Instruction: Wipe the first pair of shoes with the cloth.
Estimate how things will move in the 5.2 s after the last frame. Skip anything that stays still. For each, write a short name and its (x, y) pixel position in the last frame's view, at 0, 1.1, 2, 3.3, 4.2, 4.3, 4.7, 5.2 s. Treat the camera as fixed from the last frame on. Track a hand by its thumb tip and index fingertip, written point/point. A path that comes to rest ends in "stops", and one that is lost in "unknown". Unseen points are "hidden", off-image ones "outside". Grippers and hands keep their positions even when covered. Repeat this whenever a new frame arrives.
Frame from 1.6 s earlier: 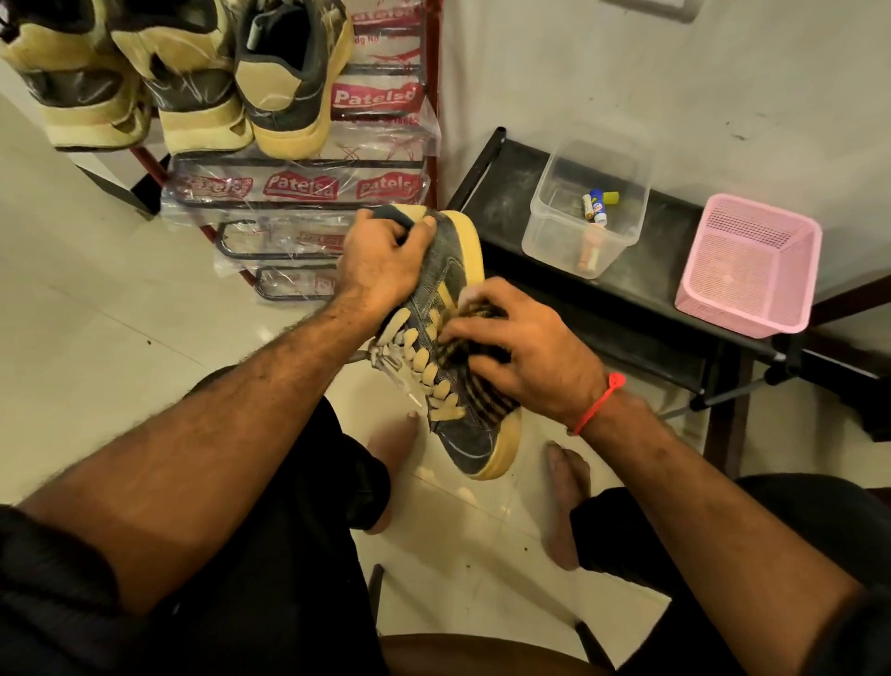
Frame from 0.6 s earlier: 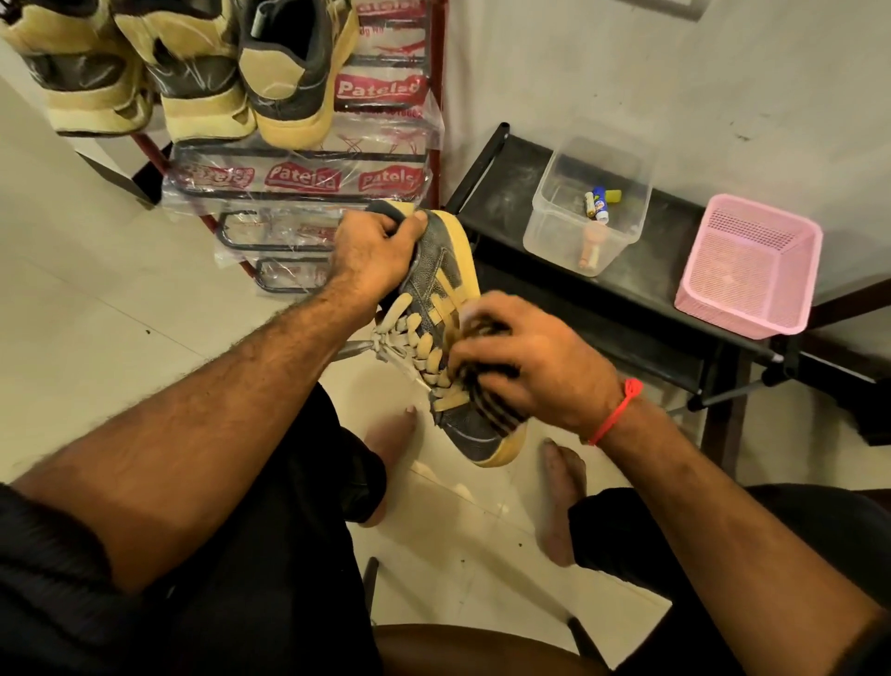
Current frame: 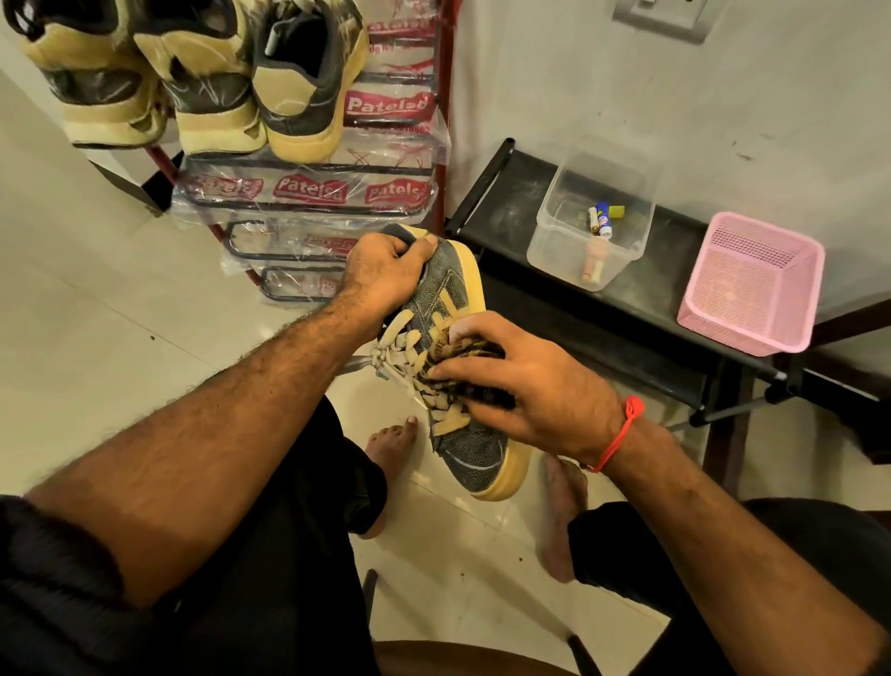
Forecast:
grey and yellow sneaker: (439, 351) (444, 345) (458, 366) (476, 277) (492, 272) (489, 269) (475, 265) (476, 264)
dark striped cloth: (476, 374) (497, 352) (536, 282) (587, 275) (586, 277) (612, 265) (626, 262) (633, 258)
left hand: (436, 233)/(433, 273) (456, 223)/(442, 270) (494, 287)/(478, 300) (413, 220)/(436, 249) (449, 213)/(430, 262) (450, 215)/(430, 260) (439, 215)/(422, 265) (447, 220)/(428, 262)
right hand: (462, 391)/(436, 359) (485, 372)/(462, 343) (527, 289)/(528, 252) (573, 271)/(592, 236) (570, 291)/(575, 248) (601, 275)/(609, 236) (581, 291)/(586, 255) (612, 270)/(619, 234)

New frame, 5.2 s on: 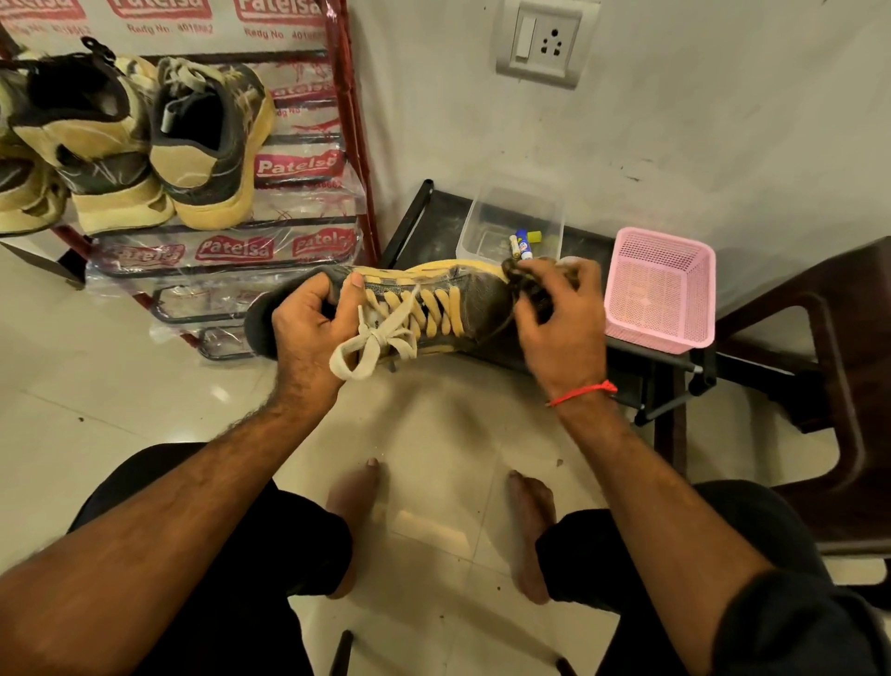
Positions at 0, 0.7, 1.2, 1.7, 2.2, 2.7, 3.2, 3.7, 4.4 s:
grey and yellow sneaker: (393, 309) (404, 308) (428, 340) (427, 337) (432, 338) (437, 327) (435, 321) (438, 316) (400, 341)
dark striped cloth: (537, 286) (513, 293) (492, 307) (508, 293) (515, 292) (562, 278) (506, 306) (477, 315) (430, 370)
left hand: (355, 273)/(346, 313) (376, 284)/(359, 323) (389, 269)/(413, 302) (367, 288)/(390, 299) (377, 286)/(395, 302) (392, 287)/(405, 300) (374, 280)/(392, 290) (398, 291)/(426, 303) (379, 297)/(396, 305)
right hand: (521, 298)/(521, 265) (505, 308)/(504, 271) (482, 312)/(481, 280) (497, 315)/(487, 285) (508, 304)/(504, 275) (551, 290)/(545, 261) (490, 314)/(490, 284) (468, 315)/(463, 281) (411, 378)/(393, 346)

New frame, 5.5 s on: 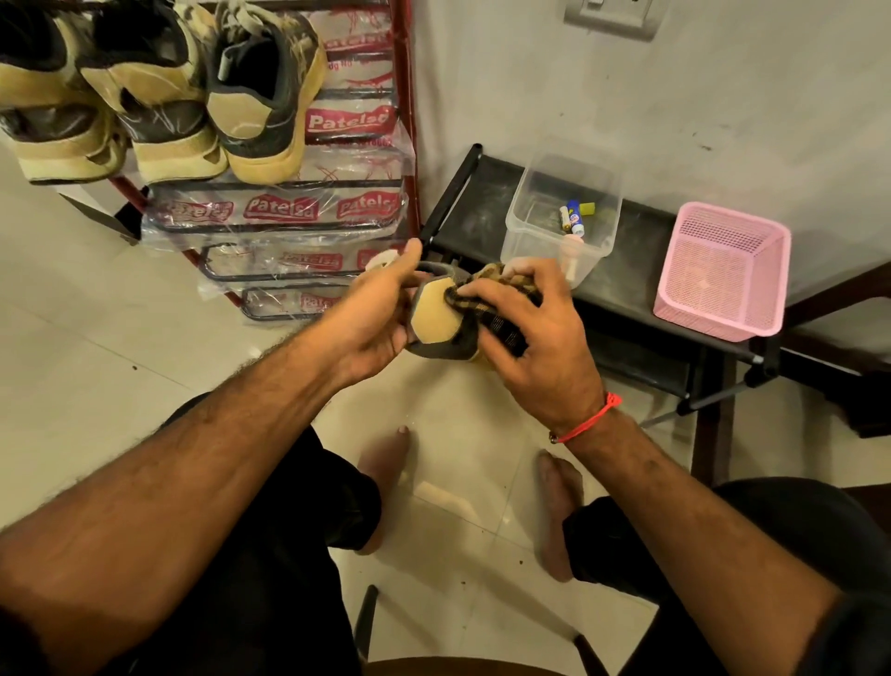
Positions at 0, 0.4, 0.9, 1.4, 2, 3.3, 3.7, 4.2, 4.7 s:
grey and yellow sneaker: (445, 314) (453, 314) (455, 325) (461, 277) (457, 268) (429, 279) (454, 361) (437, 298) (458, 293)
dark striped cloth: (497, 304) (499, 294) (476, 290) (481, 293) (489, 292) (485, 326) (496, 348) (440, 378) (466, 352)
left hand: (425, 253)/(452, 285) (445, 251)/(468, 282) (452, 267)/(481, 274) (408, 239)/(443, 249) (424, 224)/(447, 261) (355, 222)/(411, 234) (424, 267)/(446, 293) (409, 250)/(424, 273) (457, 289)/(459, 302)
right hand: (481, 320)/(473, 284) (477, 322)/(478, 281) (479, 299)/(478, 257) (479, 306)/(472, 265) (464, 313)/(455, 275) (477, 323)/(470, 291) (485, 318)/(474, 290) (429, 384)/(411, 310) (445, 370)/(442, 320)

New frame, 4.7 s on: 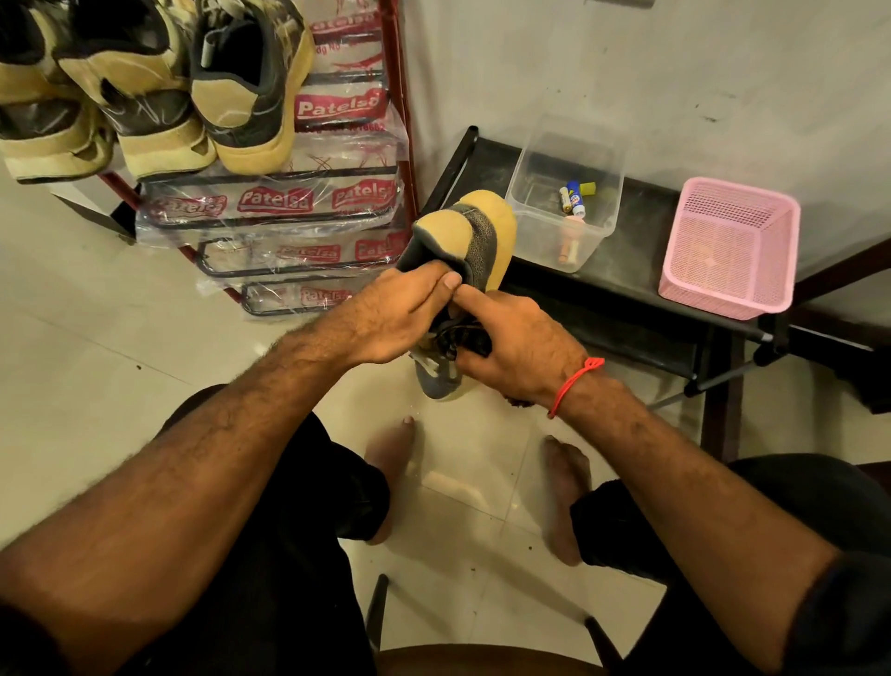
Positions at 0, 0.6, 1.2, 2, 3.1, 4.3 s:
grey and yellow sneaker: (457, 279) (462, 383) (454, 373) (399, 313) (407, 303) (447, 313)
dark striped cloth: (466, 339) (518, 313) (484, 312) (535, 340) (505, 344) (487, 290)
left hand: (455, 275)/(458, 288) (459, 300)/(449, 318) (435, 269)/(439, 294) (359, 221)/(375, 248) (369, 229)/(380, 259) (417, 280)/(439, 276)
right hand: (446, 357)/(441, 307) (504, 279)/(500, 251) (473, 296)/(464, 265) (515, 350)/(505, 341) (497, 347)/(483, 333) (464, 325)/(459, 285)

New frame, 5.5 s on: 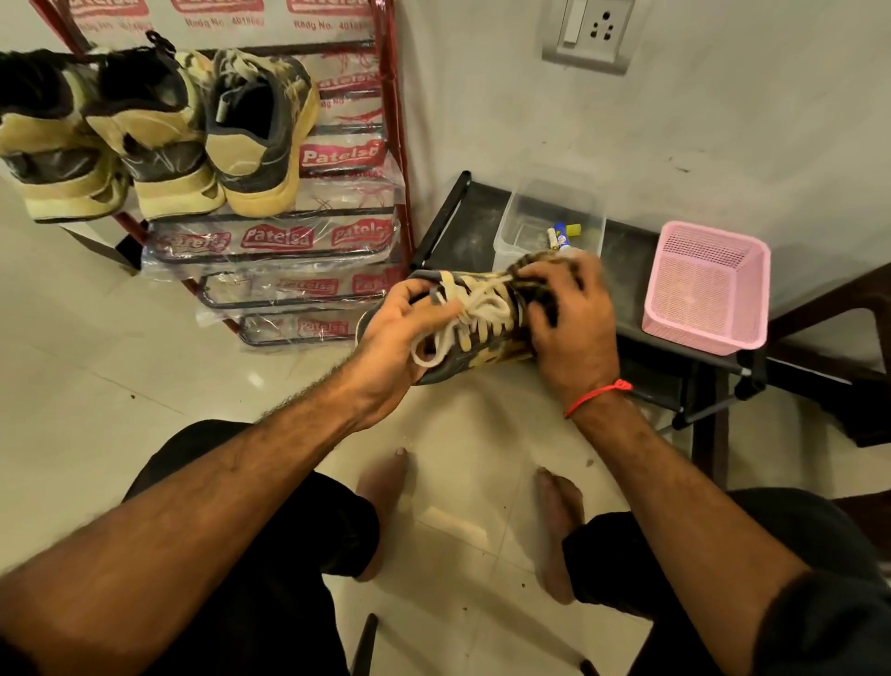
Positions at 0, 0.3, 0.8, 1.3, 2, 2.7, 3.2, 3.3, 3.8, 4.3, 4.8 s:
grey and yellow sneaker: (466, 321) (452, 318) (444, 296) (441, 304) (469, 278) (480, 341) (431, 336) (423, 340) (359, 230) (335, 93) (361, 127)
dark striped cloth: (536, 286) (479, 326) (524, 299) (499, 276) (446, 313) (512, 285) (537, 311) (543, 317) (573, 294) (523, 325) (515, 327)
left hand: (454, 312)/(455, 290) (462, 351)/(451, 286) (457, 358)/(481, 304) (449, 371)/(478, 348) (440, 404)/(481, 376) (448, 415)/(503, 395) (433, 357)/(462, 310) (415, 340)/(436, 291) (305, 189)/(297, 186) (315, 54)/(298, 72) (363, 44)/(359, 46)
right hand: (533, 310)/(521, 279) (477, 342)/(466, 287) (518, 310)/(510, 270) (496, 302)/(481, 263) (471, 317)/(441, 293) (533, 304)/(492, 263) (544, 283)/(536, 247) (553, 283)/(549, 256) (591, 266)/(596, 245) (533, 290)/(533, 264) (525, 293)/(525, 266)

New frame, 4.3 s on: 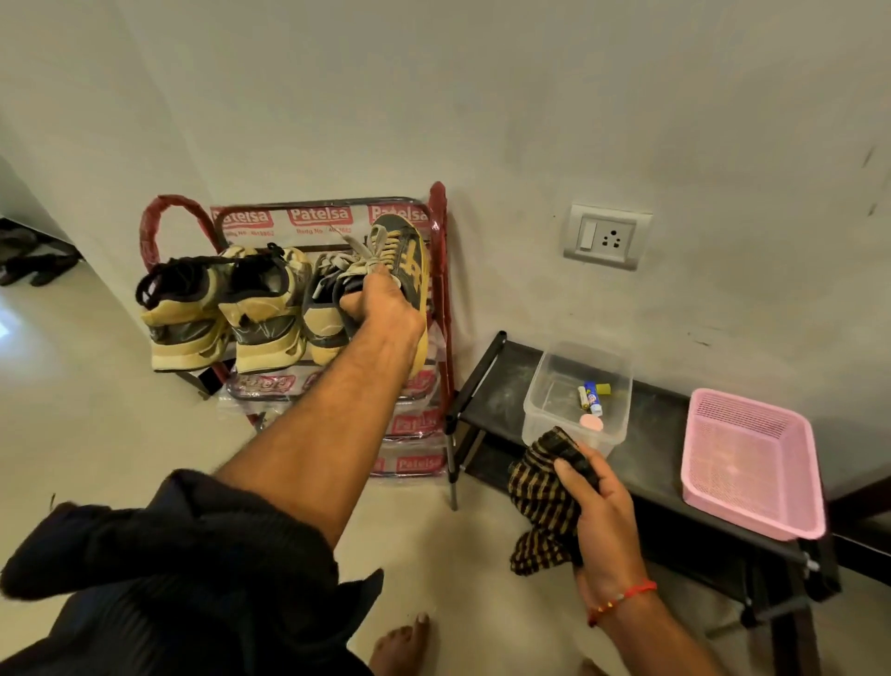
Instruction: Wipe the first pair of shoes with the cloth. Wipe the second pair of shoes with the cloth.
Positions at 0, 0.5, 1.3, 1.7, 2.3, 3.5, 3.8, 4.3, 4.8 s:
grey and yellow sneaker: (397, 279) (414, 301) (399, 302) stops
grey and yellow sneaker: (329, 304) (329, 304) (334, 312) (298, 281) (505, 512) (499, 554) (491, 544) (501, 548) (498, 549)
dark striped cloth: (547, 499) (539, 499) (535, 504) (538, 481) (657, 461) (504, 515) (510, 523) (536, 502) (547, 519)
left hand: (385, 268)/(371, 281) (421, 259)/(418, 262) (360, 297)/(343, 313) (322, 228)/(302, 244) (496, 459)/(510, 482) (488, 501)/(506, 519) (487, 491)/(511, 499) stops
right hand: (557, 464)/(556, 439) (550, 466)/(548, 440) (542, 470)/(540, 445) (557, 456)/(553, 430) (675, 456)/(664, 423) (522, 555)/(491, 525) (534, 547)/(505, 520) (537, 540)/(510, 514) (552, 535)/(525, 514)

